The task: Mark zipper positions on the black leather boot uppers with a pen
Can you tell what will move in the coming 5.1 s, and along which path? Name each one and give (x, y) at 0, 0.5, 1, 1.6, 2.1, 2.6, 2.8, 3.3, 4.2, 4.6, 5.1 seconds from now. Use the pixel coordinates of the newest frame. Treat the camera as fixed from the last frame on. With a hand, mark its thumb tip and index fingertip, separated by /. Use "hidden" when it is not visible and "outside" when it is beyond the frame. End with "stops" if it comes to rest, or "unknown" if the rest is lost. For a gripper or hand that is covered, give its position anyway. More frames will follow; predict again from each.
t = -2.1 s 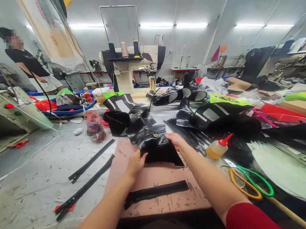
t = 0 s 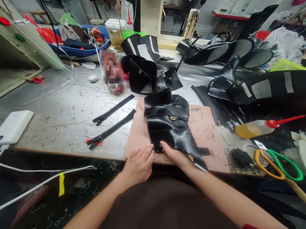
black leather boot upper with gold buckle: (170, 127) (171, 128) (175, 129) (174, 125) (173, 124) (172, 123) (172, 123) (172, 121) (171, 118) stops
black zipper: (179, 151) (175, 151) (180, 150) (176, 150) (173, 147) (171, 146) (170, 145) (169, 145) (172, 143) stops
scissors with yellow and green handles: (273, 160) (273, 160) (273, 160) (273, 160) (273, 160) (273, 160) (273, 160) (273, 160) (279, 180) (219, 187) (212, 179)
left hand: (150, 162)/(155, 152) (151, 161)/(154, 156) (162, 162)/(163, 147) (170, 170)/(172, 153) (174, 168)/(174, 155) (183, 168)/(186, 154) (185, 169)/(188, 154) (195, 166)/(197, 148) (192, 165)/(192, 148) stops
right hand: (161, 143)/(162, 149) (169, 142)/(170, 141) unknown

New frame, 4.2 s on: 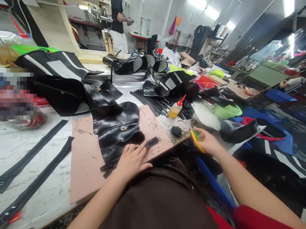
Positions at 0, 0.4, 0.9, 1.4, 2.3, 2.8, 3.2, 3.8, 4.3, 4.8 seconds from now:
black leather boot upper with gold buckle: (118, 132) (118, 133) (118, 133) (119, 131) (123, 133) (124, 132) (124, 132) (124, 132) (124, 133) (145, 148)
black zipper: (130, 155) (131, 155) (130, 155) (125, 155) (126, 159) (127, 158) (127, 158) (127, 159) (130, 161) (126, 148)
scissors with yellow and green handles: (196, 139) (173, 167) (165, 165) (190, 143) (194, 125) (192, 127) stops
left hand: (150, 164)/(146, 149) (151, 164)/(147, 149) (150, 163)/(147, 149) (149, 160)/(146, 148) (148, 152)/(147, 145) (150, 148)/(148, 150) (149, 148)/(149, 150) (147, 150)/(149, 151) (112, 148)/(101, 144) (109, 197)/(110, 164)
right hand: (194, 143)/(192, 131) (163, 167)/(161, 162) (155, 161)/(155, 161) (182, 136)/(180, 139) (179, 126)/(177, 125) (153, 147)/(152, 149) (152, 148)/(152, 149) (167, 147)/(167, 148) (146, 132)/(146, 138) unknown

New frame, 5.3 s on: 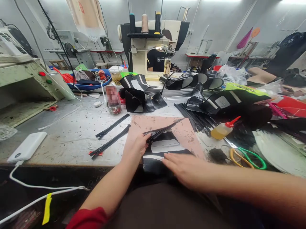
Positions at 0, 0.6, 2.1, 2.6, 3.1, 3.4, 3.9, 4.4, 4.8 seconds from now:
black leather boot upper with gold buckle: (165, 148) (171, 147) (169, 148) (170, 146) (172, 150) (172, 150) (173, 149) (170, 148) (170, 145)
black zipper: (162, 132) (162, 129) (168, 140) (170, 138) (171, 138) (170, 138) (171, 137) (168, 137) (168, 145)
left hand: (152, 134)/(151, 132) (153, 135)/(152, 134) (156, 136)/(157, 135) (158, 136)/(158, 136) (158, 137)/(158, 136) (158, 137)/(159, 135) (159, 137)/(158, 135) (157, 135)/(156, 135) (155, 141)/(152, 141)
right hand: (178, 172)/(164, 162) (176, 181)/(175, 160) (180, 172)/(171, 165) (172, 177)/(176, 163) (177, 173)/(165, 164) (177, 175)/(163, 162) (171, 176)/(168, 163) (181, 166)/(173, 161) (165, 156)/(168, 160)

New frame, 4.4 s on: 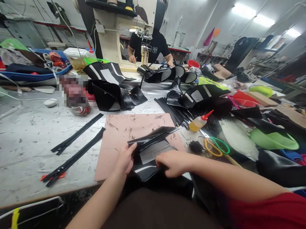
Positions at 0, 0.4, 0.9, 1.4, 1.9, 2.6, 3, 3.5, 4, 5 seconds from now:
black zipper: (152, 141) (152, 150) (148, 159) stops
left hand: (139, 142)/(138, 140) (137, 149)/(133, 148) (135, 153)/(130, 153) (135, 157)/(129, 159) (133, 174)/(136, 179) (129, 179)/(135, 179) (133, 172)/(138, 176) (127, 179)/(135, 180) (133, 175)/(136, 174) (141, 175)/(140, 165)
right hand: (167, 171)/(158, 167) (149, 164)/(153, 168) (143, 165)/(147, 168) (140, 169)/(145, 168) (142, 166)/(147, 167) (140, 166)/(144, 167) (142, 166)/(147, 167) (139, 165)/(143, 165) (140, 164)/(143, 164) (148, 161)/(152, 163)

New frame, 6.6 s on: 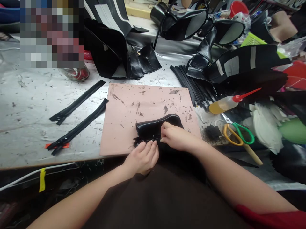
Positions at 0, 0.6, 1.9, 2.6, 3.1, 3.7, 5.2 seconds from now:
black zipper: (155, 139) (158, 138) (159, 136) (158, 136) (159, 135) (160, 135) (155, 138)
left hand: (154, 153)/(158, 148) (157, 153)/(160, 145) (168, 150)/(173, 142) (174, 147)/(177, 142) (174, 145)/(175, 142) (172, 148)/(177, 142) (151, 152)/(158, 144)
right hand: (161, 139)/(163, 140) (173, 142)/(177, 143) (185, 138)/(189, 140) (186, 137)/(190, 140) (190, 136)/(195, 141) (188, 118)/(196, 119) (171, 139)/(160, 137)

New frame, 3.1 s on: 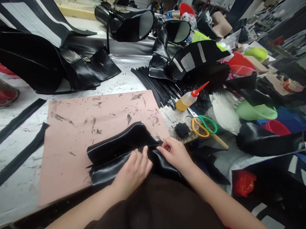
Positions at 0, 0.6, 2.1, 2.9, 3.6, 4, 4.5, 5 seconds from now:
black zipper: (124, 156) (125, 156) (119, 162) stops
left hand: (143, 163)/(145, 157) (140, 168)/(146, 158) (115, 182)/(123, 169) (118, 185)/(123, 169) (117, 186)/(123, 168) (117, 185)/(123, 169) (118, 186)/(123, 169) (110, 181)/(122, 168)
right hand: (159, 147)/(164, 152) (155, 127)/(163, 125) (136, 159)/(125, 158) (125, 164)/(113, 158) (132, 160)/(119, 157) (139, 160)/(122, 157) (141, 157)/(125, 154) (146, 149)/(139, 146)

